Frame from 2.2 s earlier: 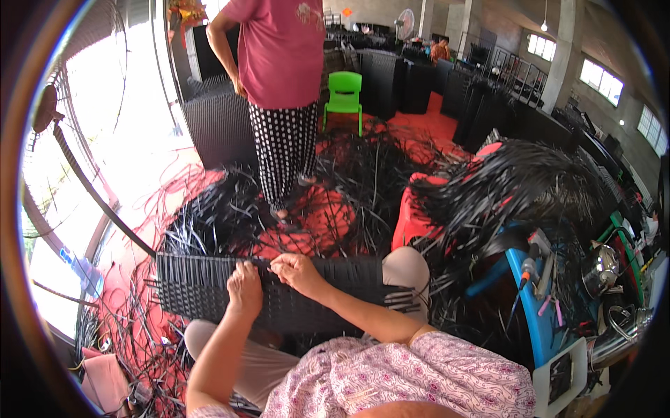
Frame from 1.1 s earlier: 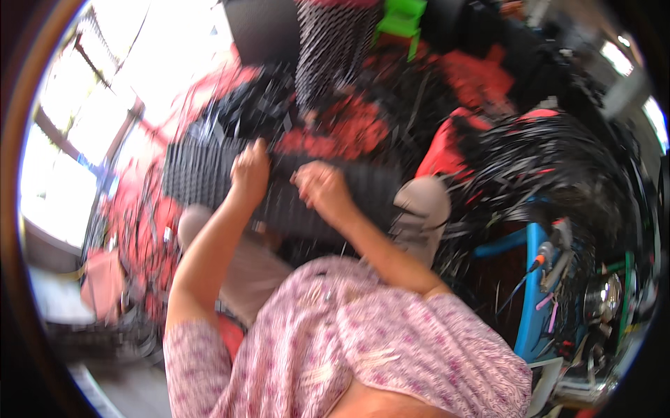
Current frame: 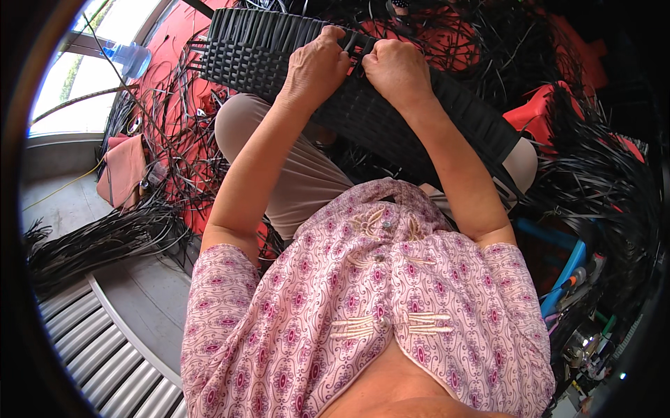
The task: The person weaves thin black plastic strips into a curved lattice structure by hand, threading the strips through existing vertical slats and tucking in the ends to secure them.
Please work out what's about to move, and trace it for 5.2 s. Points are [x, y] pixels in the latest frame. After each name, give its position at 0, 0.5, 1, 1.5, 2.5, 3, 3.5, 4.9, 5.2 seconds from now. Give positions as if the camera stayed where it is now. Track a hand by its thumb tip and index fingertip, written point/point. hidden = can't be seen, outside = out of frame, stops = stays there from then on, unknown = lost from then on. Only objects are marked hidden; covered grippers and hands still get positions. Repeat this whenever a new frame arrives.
curved black woven panel: [361, 96] [357, 96] [356, 94] [358, 96] [358, 95] [354, 89] [344, 84] [327, 89] [351, 88]
thin black plastic strip: [357, 60] [356, 57] [360, 57] [363, 56] [363, 57] [358, 51] [326, 37] [339, 38] [347, 43]
left hand: [343, 52]/[337, 33] [336, 60]/[344, 45] [343, 58]/[350, 43] [349, 54]/[351, 44] [350, 54]/[350, 49] [329, 46]/[330, 45] [298, 34]/[301, 34] [284, 2]/outside [323, 45]/[313, 41]
right hand: [372, 55]/[377, 60] [370, 54]/[375, 59] [370, 56]/[376, 61] [371, 58]/[376, 61] [367, 58]/[373, 60] [361, 55]/[369, 32] [349, 41]/[336, 34] outside [353, 18]/[351, 24]

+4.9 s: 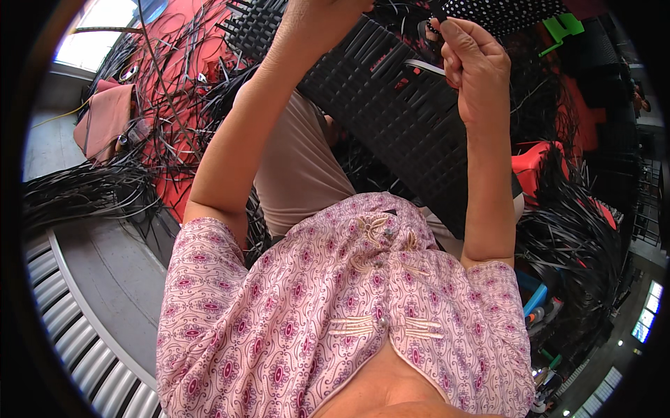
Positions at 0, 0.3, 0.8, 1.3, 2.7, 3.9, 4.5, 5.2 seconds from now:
curved black woven panel: [393, 110] [392, 107] [388, 105] [386, 103] [376, 98] [397, 89] [426, 124] [540, 170]
thin black plastic strip: [424, 66] [419, 69] [401, 62] [384, 50] [383, 48] [313, 15] [382, 90] [456, 186]
left hand: [378, 2]/outside [378, 55]/[367, 46] [376, 51]/[368, 44] [373, 49]/[369, 43] [349, 23]/[344, 25] outside [309, 67]/[310, 69] [458, 190]/[428, 186]
right hand: [445, 28]/[436, 24] [437, 51]/[428, 53] [407, 48]/[402, 58] [391, 47]/[404, 56] [388, 60]/[393, 37] [466, 87]/[477, 102] [540, 113]/[536, 124] [487, 200]/[456, 170]

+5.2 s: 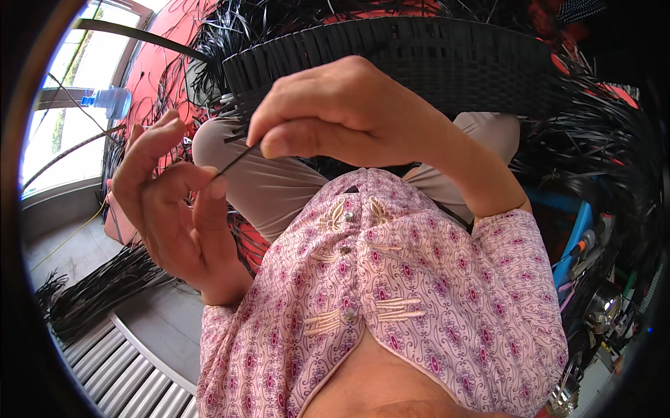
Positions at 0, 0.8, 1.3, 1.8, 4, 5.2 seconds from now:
curved black woven panel: [387, 65] [379, 73] [382, 71] [388, 71] [374, 74] [324, 84]
thin black plastic strip: [234, 162] [388, 67] [369, 52] [371, 50] [355, 37] [355, 66]
left hand: [224, 168]/[209, 178] [423, 137]/[436, 99] [347, 50]/[344, 48] [362, 49]/[344, 45] [284, 65]/[281, 64] [343, 63]/[337, 14]
right hand: [271, 154]/[261, 141] [419, 56]/[410, 63] [377, 44]/[380, 50] [376, 42]/[380, 46] [381, 25]/[362, 16] [412, 20]/[386, 3]

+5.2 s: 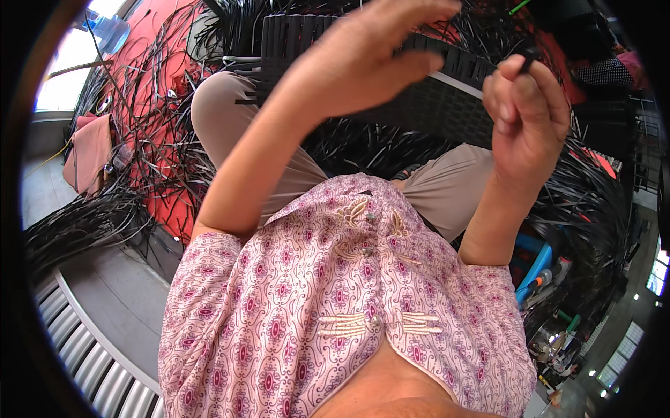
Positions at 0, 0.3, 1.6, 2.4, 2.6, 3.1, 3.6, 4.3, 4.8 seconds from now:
thin black plastic strip: [461, 86] [411, 62] [377, 55] [381, 45] [327, 46] [245, 42] [390, 62] [364, 46] [352, 48]
left hand: [429, 71]/[449, 29] [421, 136]/[439, 107] [368, 50]/[359, 41] [324, 43]/[316, 44] [271, 40]/[268, 44] [198, 50]/[201, 46] [343, 28]/[337, 26] [340, 45]/[331, 38] [337, 49]/[337, 37]
right hand: [529, 82]/[513, 54] [428, 56]/[420, 56] [384, 52]/[388, 58] [392, 57]/[395, 32] [382, 49]/[370, 38] [364, 24]/[365, 9] [410, 47]/[399, 49] [374, 49]/[370, 44] [368, 51]/[359, 47]

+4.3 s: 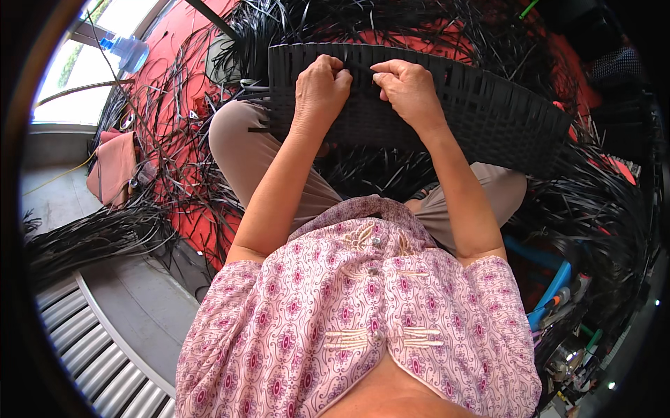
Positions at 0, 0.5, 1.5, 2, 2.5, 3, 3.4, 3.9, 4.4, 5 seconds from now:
curved black woven panel: [417, 102] [415, 101] [418, 100] [409, 103] [401, 96] [397, 99] [410, 94] [415, 96] [416, 95] [395, 94]
thin black plastic strip: [366, 71] [356, 73] [358, 74] [332, 72] [253, 108] [354, 85] [344, 83] [332, 72] [331, 79] [243, 82]
left hand: [344, 71]/[335, 65] [342, 76]/[340, 63] [347, 75]/[339, 67] [308, 79]/[303, 80] [214, 121]/[212, 125] [303, 58]/[301, 58] [319, 70]/[308, 73] [310, 70]/[307, 75] [315, 72]/[311, 70] [210, 86]/[216, 90]
right hand: [377, 74]/[373, 68] [372, 76]/[363, 72] [372, 76]/[368, 73] [359, 69]/[345, 55] [322, 76]/[319, 56] [358, 65]/[353, 69] [352, 75]/[354, 82] [349, 77]/[351, 80] [345, 76]/[346, 75] [312, 77]/[303, 56]

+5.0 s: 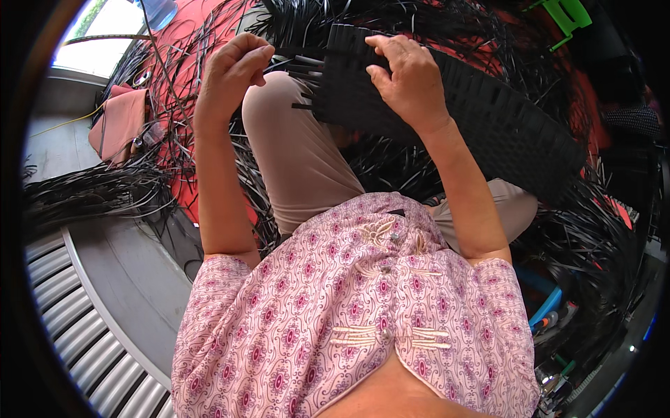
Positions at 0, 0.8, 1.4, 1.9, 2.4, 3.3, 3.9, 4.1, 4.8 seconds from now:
curved black woven panel: [459, 104] [457, 112] [456, 106] [456, 101] [458, 106] [459, 111] [451, 104] [447, 101] [440, 98]
thin black plastic strip: [304, 52] [364, 60] [352, 61] [351, 58] [352, 59] [353, 61] [321, 57] [302, 49] [324, 50]
left hand: [268, 49]/[271, 54] [349, 54]/[333, 53] [336, 54]/[331, 54] [337, 59]/[340, 44] [340, 59]/[339, 52] [341, 59]/[334, 45] [306, 45]/[305, 46] [273, 43]/[272, 42] [314, 52]/[319, 45]
right hand: [375, 66]/[372, 43] [374, 54]/[373, 62] [367, 59]/[368, 65] [363, 59]/[363, 57] [364, 59]/[361, 58] [366, 58]/[368, 61] [341, 76]/[350, 49] [347, 89]/[357, 56] [367, 147]/[370, 121]

